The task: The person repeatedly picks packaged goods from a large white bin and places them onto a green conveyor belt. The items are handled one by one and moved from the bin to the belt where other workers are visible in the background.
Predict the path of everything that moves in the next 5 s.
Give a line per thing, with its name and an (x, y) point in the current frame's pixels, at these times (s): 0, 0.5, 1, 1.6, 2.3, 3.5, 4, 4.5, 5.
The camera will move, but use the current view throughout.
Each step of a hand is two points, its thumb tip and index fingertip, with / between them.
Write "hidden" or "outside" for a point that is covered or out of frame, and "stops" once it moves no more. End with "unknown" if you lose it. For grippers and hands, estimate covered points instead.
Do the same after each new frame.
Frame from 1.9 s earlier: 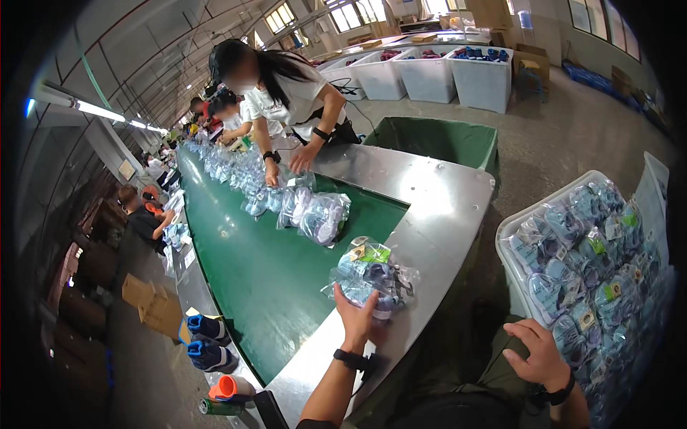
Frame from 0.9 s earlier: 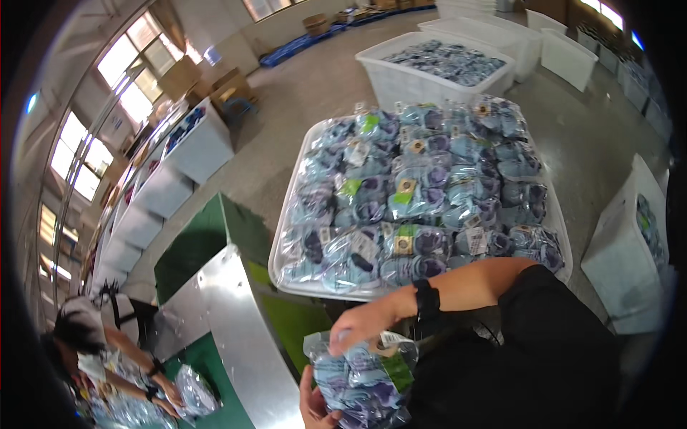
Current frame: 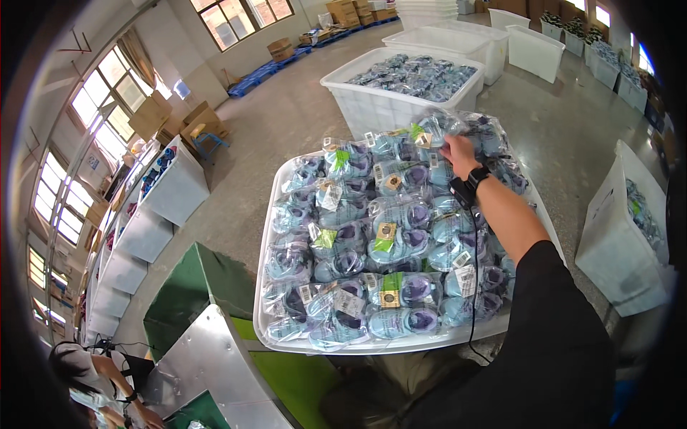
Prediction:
bagged pair of light blue shoes: outside outside outside outside outside outside outside outside (358, 177)
left hand: outside outside outside outside outside outside outside outside/(302, 425) outside
right hand: (445, 133)/(445, 137) (435, 151)/(435, 150) (447, 135)/(438, 119) (442, 159)/(444, 149) (458, 234)/(445, 210) (379, 371)/(354, 360) (374, 384)/(352, 379) outside/(347, 419) (388, 157)/(385, 165)

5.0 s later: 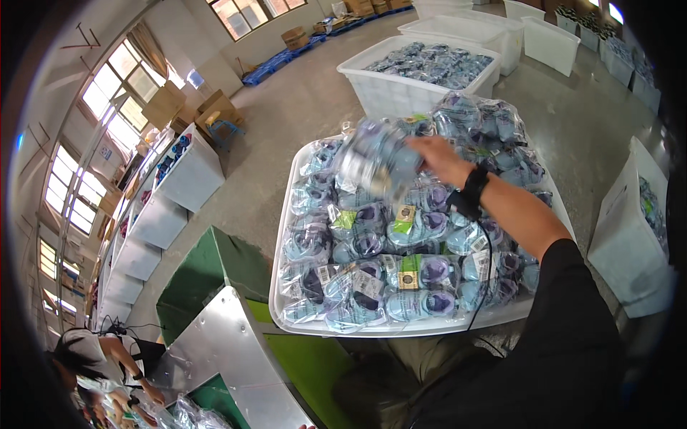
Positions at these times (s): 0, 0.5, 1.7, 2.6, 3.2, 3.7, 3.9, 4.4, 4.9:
bagged pair of light blue shoes: (378, 159) (416, 128) stops
bagged pair of light blue shoes: (213, 421) (213, 421) (239, 425) (313, 420) (386, 417) (339, 172) (374, 135) (300, 180) (300, 180)
left hand: outside/(305, 426) outside/(309, 426) outside outside outside/(333, 404) (312, 426)/(308, 419) (312, 427)/(308, 421) (319, 426)/(317, 418) outside
right hand: (408, 140)/(405, 148) (433, 143)/(440, 135) (428, 329)/(416, 323) (390, 387)/(374, 379) (348, 405)/(358, 394) (361, 144)/(357, 154) (389, 139)/(390, 147) (366, 234)/(366, 240) (405, 343)/(400, 338)

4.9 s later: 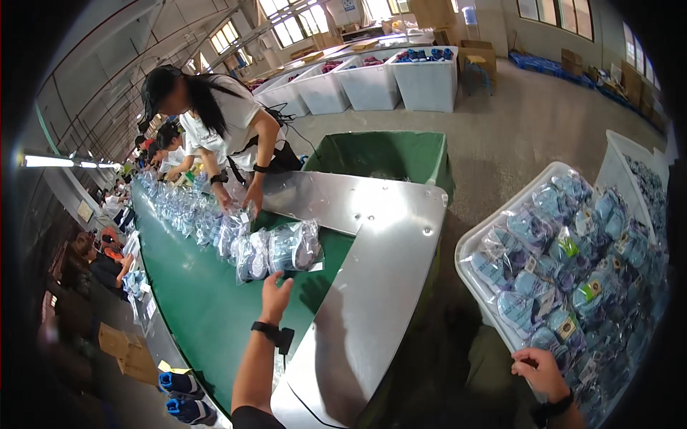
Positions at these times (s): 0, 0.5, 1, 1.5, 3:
bagged pair of light blue shoes: (294, 247) (307, 248) (340, 303) (379, 322) (498, 364)
left hand: (290, 280)/(280, 272) (300, 260)/(285, 262) (308, 309)/(303, 298) (344, 324)/(356, 308) (406, 365)/(412, 343)
right hand: (518, 366)/(515, 359) (515, 360)/(510, 355) (504, 382)/(501, 375) (489, 380)/(487, 366) (497, 314)/(503, 314)

